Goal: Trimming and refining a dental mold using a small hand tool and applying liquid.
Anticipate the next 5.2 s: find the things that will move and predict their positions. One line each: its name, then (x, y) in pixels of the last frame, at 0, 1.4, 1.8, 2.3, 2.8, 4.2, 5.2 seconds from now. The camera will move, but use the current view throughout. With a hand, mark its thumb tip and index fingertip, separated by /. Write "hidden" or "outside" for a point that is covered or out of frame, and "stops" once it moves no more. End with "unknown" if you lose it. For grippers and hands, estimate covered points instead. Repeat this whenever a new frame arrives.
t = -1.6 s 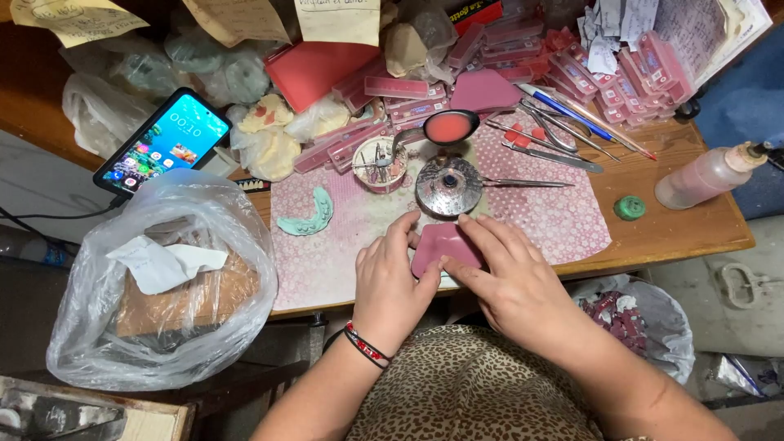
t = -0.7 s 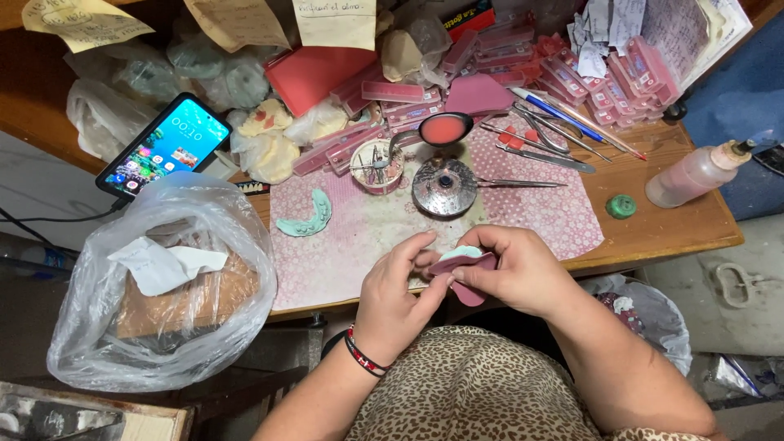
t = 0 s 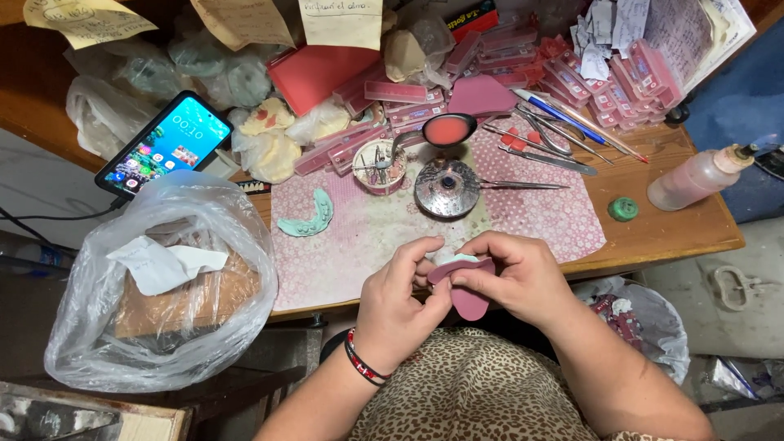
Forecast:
green dental cast covered with pink wax sheet: (462, 277) (450, 266) (454, 281) (450, 285) (466, 278) (444, 252) (442, 242)
translucent squeeze bottle with nozzle: (698, 176) (698, 176) (698, 176) (698, 176) (698, 176) (706, 189) (503, 255)
left hand: (445, 280)/(438, 244) (439, 288)/(449, 275) (453, 299)/(449, 281) (439, 299)/(444, 301) (431, 267)/(442, 237) (432, 248)/(437, 230) (421, 241)/(427, 226)
right hand: (455, 278)/(460, 260) (464, 326)/(462, 241) (461, 299)/(458, 275) (470, 307)/(459, 283) (477, 294)/(472, 289) (665, 195)/(730, 181) (483, 274)/(512, 238)

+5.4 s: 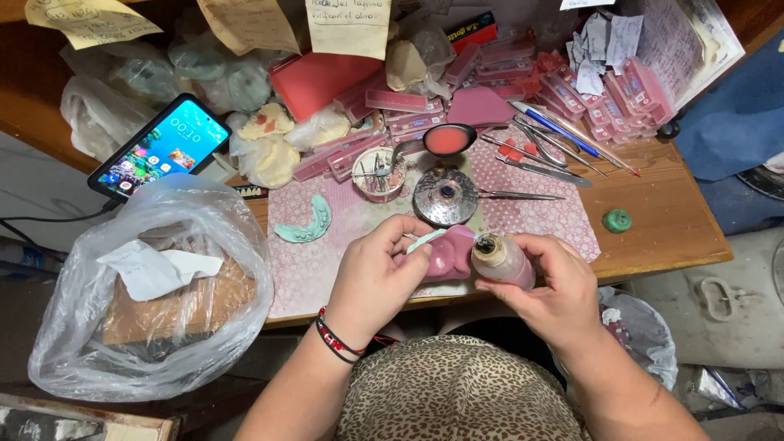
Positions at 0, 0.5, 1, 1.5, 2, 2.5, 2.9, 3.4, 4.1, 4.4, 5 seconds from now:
green dental cast covered with pink wax sheet: (443, 254) (440, 251) (442, 270) (458, 295) (465, 289) (457, 287) (450, 273) (439, 268) (452, 304) (450, 312) (447, 291)
translucent squeeze bottle with nozzle: (503, 261) (523, 281) (690, 194) stops
left hand: (424, 252)/(429, 237) (421, 246)/(426, 229) (431, 254)/(434, 247) (456, 273)/(460, 247) (470, 324)/(466, 273) (451, 284)/(456, 282) (448, 279)/(452, 269) (437, 271)/(440, 262) (442, 304)/(459, 300) (435, 311)/(456, 311) (432, 298)/(450, 297)
right hand: (480, 277)/(509, 242) (497, 300)/(523, 266) (658, 202)/(705, 182) (484, 313)/(481, 288) (485, 295)/(480, 281) (459, 309)/(463, 271) (463, 297)/(471, 255) (466, 294)/(461, 259) (475, 320)/(471, 299) (482, 315)/(471, 299) (508, 276)/(470, 255)

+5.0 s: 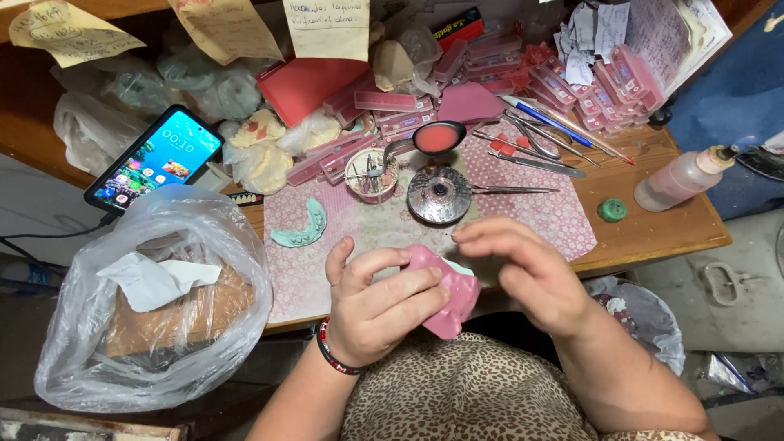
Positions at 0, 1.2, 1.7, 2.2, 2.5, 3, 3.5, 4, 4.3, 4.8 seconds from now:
green dental cast covered with pink wax sheet: (442, 290) (453, 289) (462, 307) (442, 273) (431, 249) (427, 241) (420, 238) (423, 238) (421, 236) (433, 254)
translucent squeeze bottle with nozzle: (680, 179) (680, 179) (680, 179) (680, 181) (643, 206) (498, 262) (488, 275) (486, 278) (481, 294) (530, 253)
left hand: (428, 298)/(446, 297) (456, 293)/(466, 291) (470, 312)/(482, 248) (449, 269)/(445, 257) (431, 252)/(435, 232) (426, 246)/(420, 220) (411, 250)/(411, 220) (414, 251)/(412, 223) (412, 247)/(409, 225) (431, 248)/(430, 231)
right hand: (502, 273)/(465, 253) (469, 295)/(463, 271) (488, 300)/(466, 277) (649, 184)/(683, 178) (588, 218)/(647, 197) (468, 286)/(504, 243) (461, 305)/(489, 260) (457, 302)/(488, 259) (454, 319)/(481, 276) (494, 268)/(530, 237)

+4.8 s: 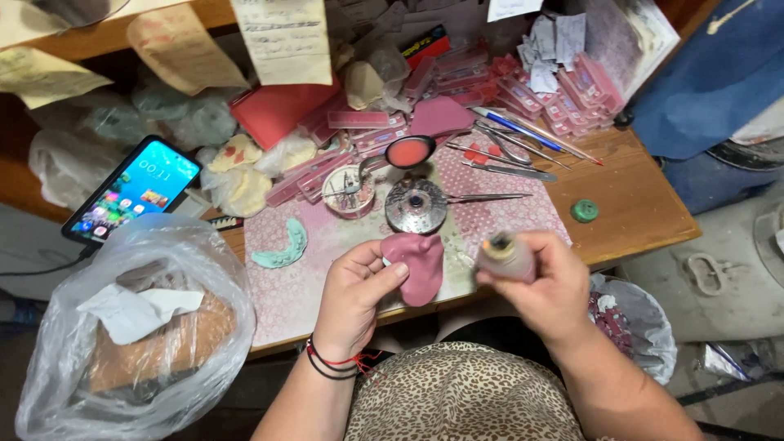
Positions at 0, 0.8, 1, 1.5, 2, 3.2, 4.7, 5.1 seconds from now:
green dental cast covered with pink wax sheet: (413, 266) (417, 271) (429, 272) (435, 283) (430, 278) (428, 291) (431, 290) (427, 299)
translucent squeeze bottle with nozzle: (506, 258) (630, 176) stops
left hand: (410, 260)/(409, 244) (420, 268)/(426, 262) (437, 267)/(433, 253) (436, 284)/(435, 269) (433, 270)/(438, 240) (419, 318)/(417, 246) (418, 308)/(431, 293) (412, 316)/(425, 298)
right hand: (475, 275)/(507, 242) (555, 232)/(588, 213) (443, 302)/(448, 249) (449, 315)/(449, 284) (449, 296)/(447, 264) (444, 296)/(441, 274) (444, 302)/(445, 285) (452, 310)/(446, 303)

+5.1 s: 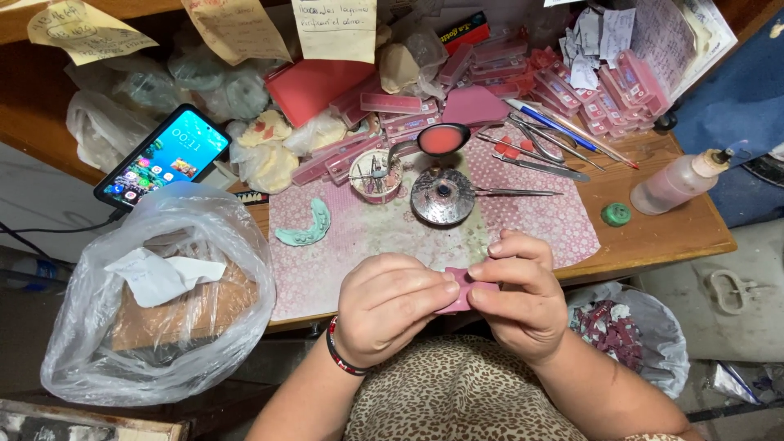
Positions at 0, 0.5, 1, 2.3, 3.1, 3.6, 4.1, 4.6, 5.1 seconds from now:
green dental cast covered with pink wax sheet: (454, 290) (455, 291) (454, 297) (442, 258) (432, 254) (429, 259) (419, 257) (406, 249) (398, 244)
translucent squeeze bottle with nozzle: (676, 183) (676, 183) (676, 183) (670, 201) (492, 282) (548, 254) (684, 182) (674, 182) (674, 182)
left hand: (440, 306)/(454, 289) (457, 303)/(454, 288) (439, 310)/(451, 295) (439, 258)/(424, 212) (419, 240)/(404, 204) (429, 256)/(407, 210) (420, 261)/(410, 224) (411, 250)/(406, 237) (402, 245)/(393, 227)
right hand: (477, 304)/(472, 296) (464, 306)/(471, 298) (465, 309)/(469, 294) (625, 200)/(690, 191) (461, 306)/(490, 258) (512, 273)/(549, 241) (656, 195)/(733, 162) (545, 171)/(533, 159) (553, 181)/(546, 172)

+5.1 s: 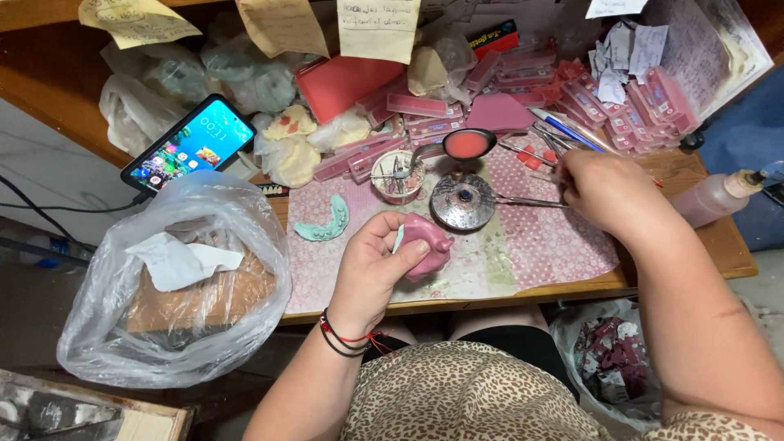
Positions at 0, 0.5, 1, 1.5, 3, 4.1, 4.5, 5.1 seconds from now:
green dental cast covered with pink wax sheet: (421, 246) (426, 248) (433, 251) (437, 254) (431, 268) (432, 274) (436, 276) (427, 273)
flat metal wax knife: (571, 183) (548, 242) (512, 321) (509, 321) (541, 313) (530, 301) stops
left hand: (426, 247)/(417, 229) (428, 246)/(413, 233) (434, 248)/(416, 238) (438, 251)/(420, 245) (438, 261)/(426, 248) (441, 267)/(440, 249) (442, 272)/(444, 250) (444, 278)/(440, 245)
right hand: (577, 193)/(570, 184) (527, 254)/(545, 214) (473, 295)/(475, 291) (469, 292)/(494, 300) (476, 296)/(496, 300) (483, 301)/(507, 299) (488, 308)/(512, 305) (485, 306)/(507, 300)

